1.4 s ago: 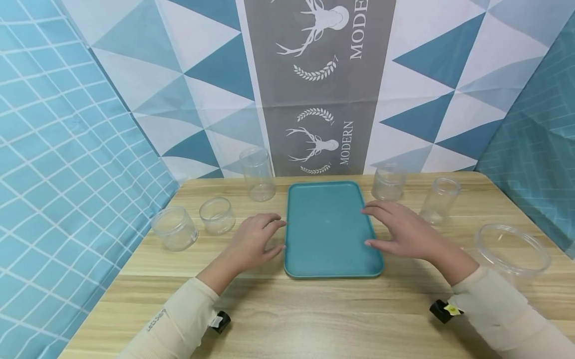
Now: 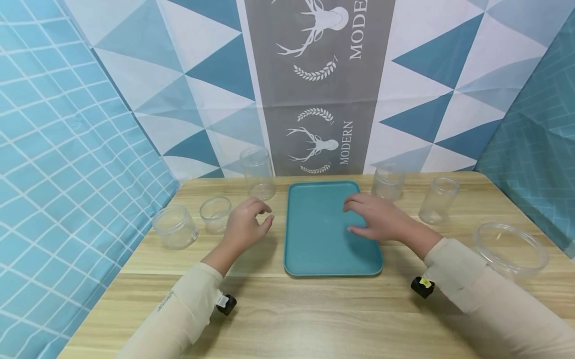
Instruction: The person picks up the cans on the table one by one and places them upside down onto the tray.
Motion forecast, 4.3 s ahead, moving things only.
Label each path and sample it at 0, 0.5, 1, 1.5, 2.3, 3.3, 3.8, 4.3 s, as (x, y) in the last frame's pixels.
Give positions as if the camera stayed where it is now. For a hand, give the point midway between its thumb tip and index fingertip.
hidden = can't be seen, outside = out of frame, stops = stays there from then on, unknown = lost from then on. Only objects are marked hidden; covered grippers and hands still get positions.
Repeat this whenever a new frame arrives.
left hand: (265, 215) (264, 207) (261, 199) (260, 192) (251, 180) (245, 166) (245, 158) (248, 153)
right hand: (343, 222) (335, 219) (324, 214) (315, 214) (308, 214) (301, 211) stops

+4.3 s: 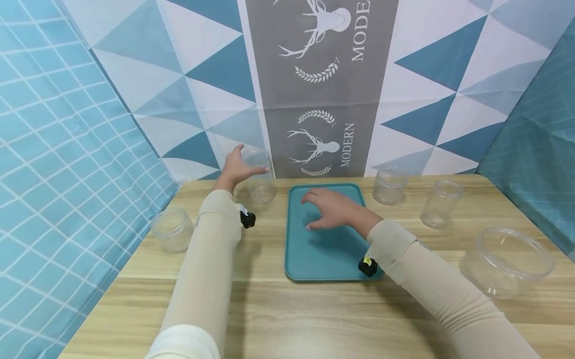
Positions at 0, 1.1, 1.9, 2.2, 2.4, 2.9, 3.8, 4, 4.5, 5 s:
tall clear plastic can: (258, 177) (260, 176) (259, 181) (260, 182) (261, 184) (266, 188) (274, 193) (277, 195) (288, 201) (295, 200)
left hand: (248, 155) (256, 152) (259, 152) (260, 153) (262, 156) (269, 165) (275, 177) (278, 180) (285, 188) (291, 190)
right hand: (299, 216) (297, 216) (301, 217) (304, 216) (305, 217) (307, 219) (317, 221) (317, 220) (322, 214) (331, 206)

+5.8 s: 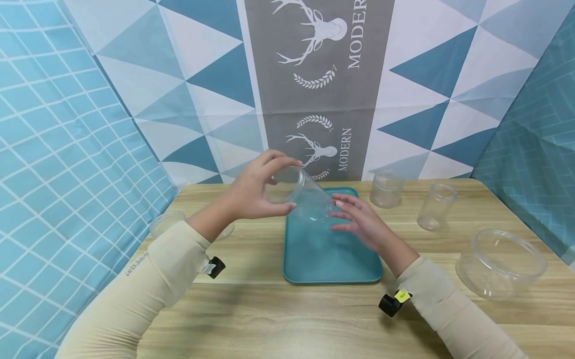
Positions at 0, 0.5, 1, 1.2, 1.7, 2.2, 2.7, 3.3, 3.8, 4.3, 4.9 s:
tall clear plastic can: (305, 195) (314, 193) (319, 191) (320, 190) (328, 188) (346, 186) (354, 183) (354, 178) (352, 175) (350, 173) (346, 172)
left hand: (292, 186) (300, 184) (302, 183) (305, 182) (304, 183) (291, 192) (283, 209) (280, 225) (282, 236) stops
right hand: (330, 200) (334, 189) (340, 186) (343, 187) (351, 186) (369, 182) (381, 171) (380, 157) (376, 152) (372, 147) (360, 150)

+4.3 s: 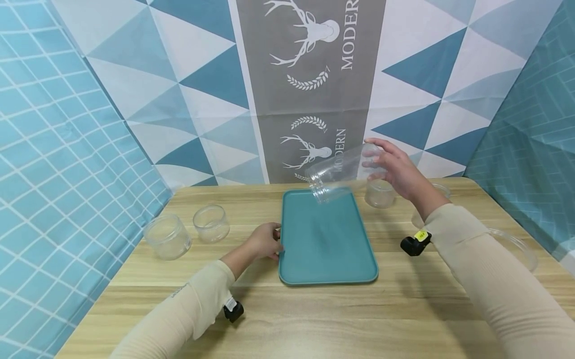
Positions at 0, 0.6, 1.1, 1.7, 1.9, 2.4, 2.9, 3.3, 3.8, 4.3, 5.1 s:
tall clear plastic can: (344, 174) (340, 172) (338, 182) stops
left hand: (276, 240) (276, 240) (276, 240) (276, 239) (276, 239) (276, 239) (275, 239) (276, 239) (275, 240) (277, 237) (293, 247)
right hand: (365, 147) (354, 150) (341, 160) (334, 164) (333, 164) (328, 166) (325, 166) (325, 166) (331, 164) (341, 169) (362, 201)

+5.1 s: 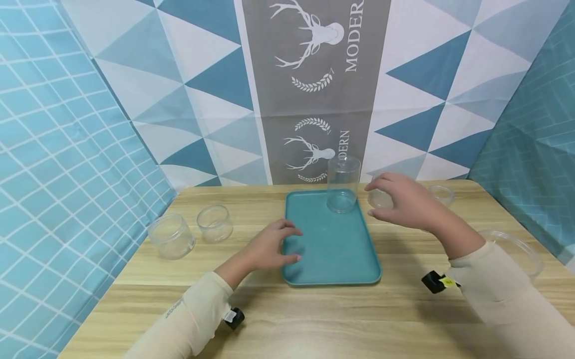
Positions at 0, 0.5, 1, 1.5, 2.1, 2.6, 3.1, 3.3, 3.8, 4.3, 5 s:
wide clear plastic can: (500, 264) (500, 264) (500, 264) (500, 264) (500, 264) (500, 264) (495, 264) (494, 265) (483, 264) (471, 257) (457, 253)
left hand: (297, 247) (305, 250) (318, 254) (332, 256) (353, 258) (367, 260) (377, 249) (378, 249) (379, 248) (381, 246) (388, 252)
right hand: (366, 202) (397, 215) (435, 218) (469, 224) (473, 238) (476, 244) (485, 259) (489, 260) (477, 256) (464, 252) (452, 245)

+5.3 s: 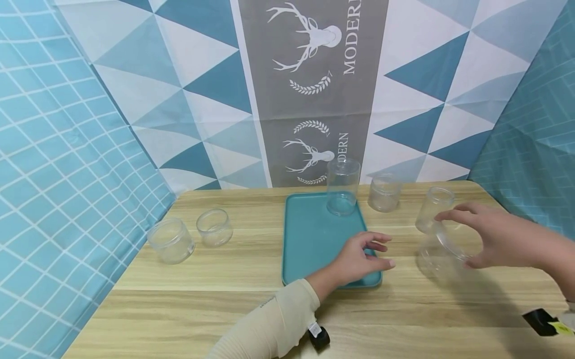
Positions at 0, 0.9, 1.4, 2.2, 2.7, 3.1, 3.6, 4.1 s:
wide clear plastic can: (452, 250) (432, 236) (417, 233) (392, 233) (384, 235) (377, 233) (367, 231) (350, 226)
left hand: (391, 253) (381, 240) (372, 231) (360, 217) (356, 218) (350, 217) (340, 216) (322, 211)
right hand: (447, 245) (433, 237) (420, 235) (392, 239) (382, 240) (381, 237) (393, 224) (389, 217)

